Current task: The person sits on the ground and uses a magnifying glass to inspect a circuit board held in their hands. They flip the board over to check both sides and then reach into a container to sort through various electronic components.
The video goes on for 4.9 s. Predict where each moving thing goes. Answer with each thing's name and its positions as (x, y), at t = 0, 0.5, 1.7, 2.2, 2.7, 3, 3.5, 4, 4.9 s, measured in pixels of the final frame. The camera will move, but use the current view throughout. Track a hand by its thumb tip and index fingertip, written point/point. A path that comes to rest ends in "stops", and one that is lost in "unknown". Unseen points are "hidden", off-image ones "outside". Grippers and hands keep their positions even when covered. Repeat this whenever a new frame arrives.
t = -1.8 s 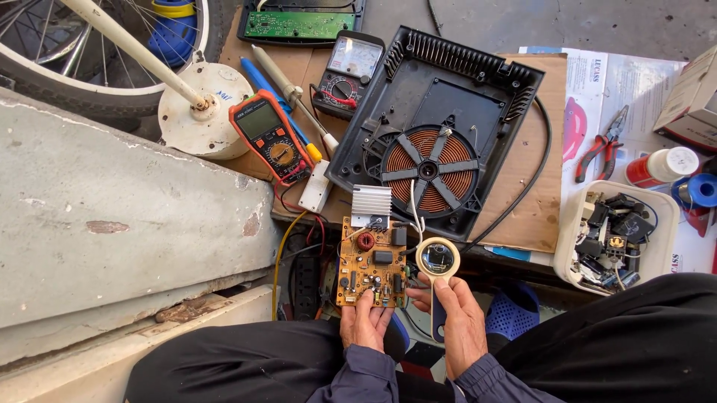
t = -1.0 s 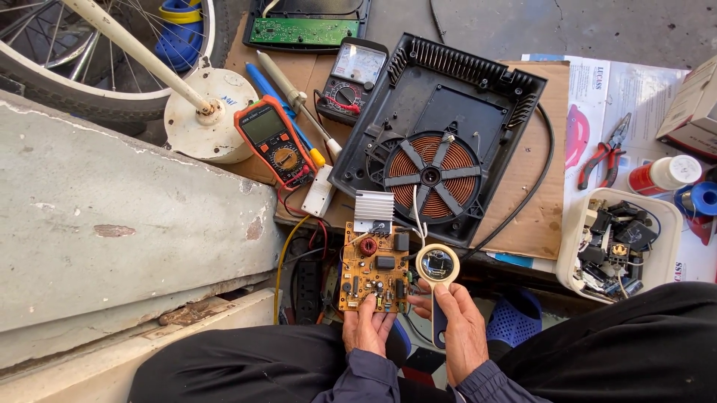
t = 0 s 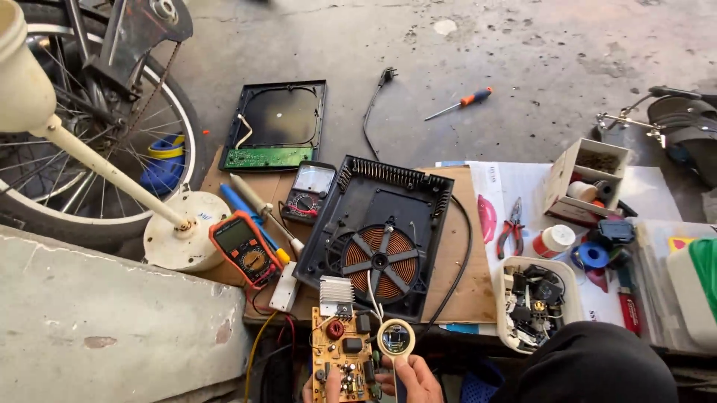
yellow circuit board with heatsink: (343, 349) (342, 336) (363, 268) stops
magnifying glass with blue handle: (398, 356) (413, 342) (437, 338) (454, 286) (469, 276) stops
left hand: (346, 349)/(328, 346) (333, 353)/(312, 355) (343, 277)/(346, 270) (300, 275)/(305, 283) unknown
right hand: (399, 354)/(390, 355) (417, 344)/(405, 343) (451, 338)/(436, 336) (465, 294)/(455, 290) (563, 317)/(565, 286) outside (555, 320)/(548, 305) (554, 305)/(558, 314) (577, 369)/(565, 357)

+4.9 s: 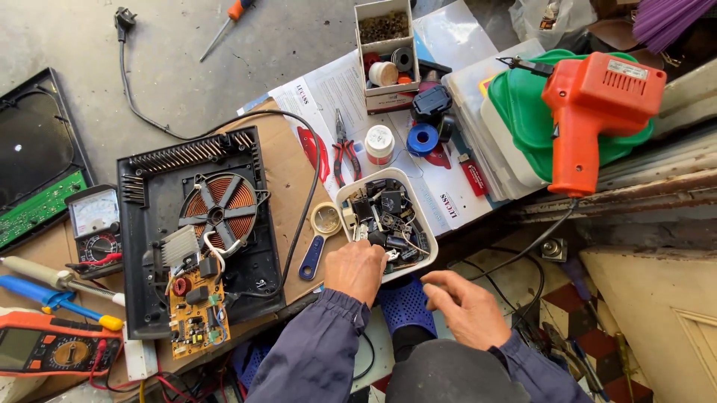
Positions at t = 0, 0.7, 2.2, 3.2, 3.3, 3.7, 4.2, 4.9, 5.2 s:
black box capacitor with blue and white wires: (391, 203) (391, 203) (391, 203) (391, 203) (391, 203) (391, 203) (400, 236) (365, 263) (315, 274)
left hand: (376, 258)/(373, 267) (375, 258)/(374, 259) (396, 259)/(396, 223) (396, 248)/(377, 228) (394, 252)/(381, 236) (395, 219)/(382, 189) (399, 248)/(397, 229) (367, 272)/(357, 251) (319, 288)/(306, 279)
right hand: (428, 292)/(421, 280) (387, 308)/(386, 319) (388, 309)/(385, 310) (387, 307)/(384, 309) (387, 306)/(384, 309) (386, 306)/(382, 309) (389, 305)/(385, 306) (389, 306)/(385, 309) (400, 317)/(391, 317)

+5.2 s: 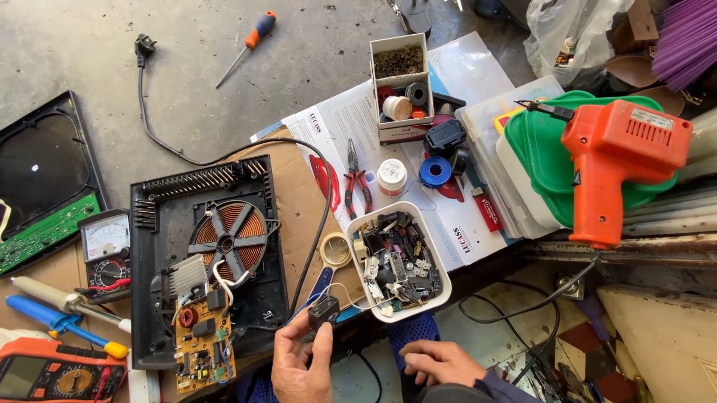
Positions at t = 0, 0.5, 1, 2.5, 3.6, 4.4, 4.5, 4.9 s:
black box capacitor with blue and white wires: (324, 311) (324, 338) (327, 335) (335, 332) (342, 329) stops
left hand: (327, 326)/(314, 316) (323, 344)/(316, 335) (327, 341)/(322, 332) (335, 338)/(329, 332) (340, 335)/(334, 330) stops
right hand: (408, 354)/(399, 352) (379, 256)/(373, 234) (378, 251)/(379, 231) (360, 250)/(369, 237) (363, 243)/(364, 232) (363, 238)/(375, 234) (370, 236)/(379, 233) (398, 226)/(410, 228)

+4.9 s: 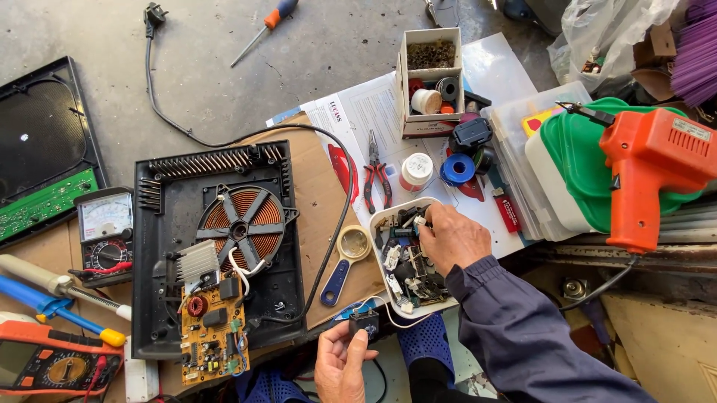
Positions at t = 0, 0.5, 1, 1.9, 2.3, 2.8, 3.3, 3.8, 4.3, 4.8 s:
right hand: (422, 223)/(435, 226) (406, 224)/(421, 228) (397, 225)/(401, 227) (400, 238)/(391, 217) (395, 218)/(400, 215) (390, 220)/(401, 219) (409, 212)/(405, 216) (406, 229)/(407, 221) (404, 236)/(410, 226) (403, 231)/(417, 229)

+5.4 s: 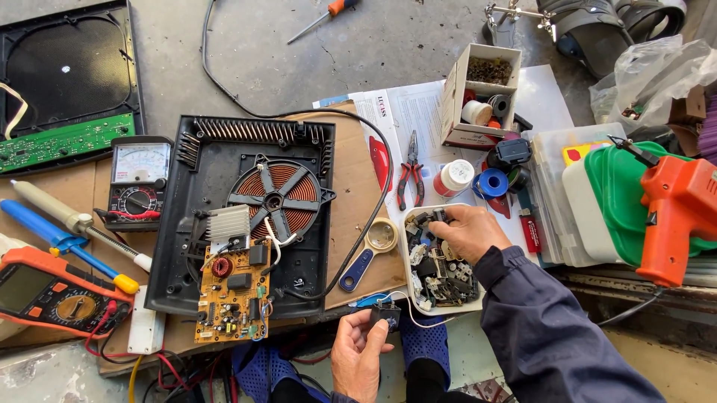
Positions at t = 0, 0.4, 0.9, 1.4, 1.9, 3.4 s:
black box capacitor with blue and white wires: (385, 316) (387, 315) (386, 316) (385, 316) (385, 315) (397, 287)
left hand: (383, 322)/(374, 315) (384, 321)/(375, 315) (383, 320)/(376, 315) (383, 321)/(375, 315) (382, 321)/(375, 315) (394, 296)/(384, 282)
right hand: (431, 225)/(437, 236) (417, 226)/(423, 244) (463, 213)/(449, 218) (451, 231)/(433, 224) (469, 224)/(448, 211) (652, 306)/(626, 278)

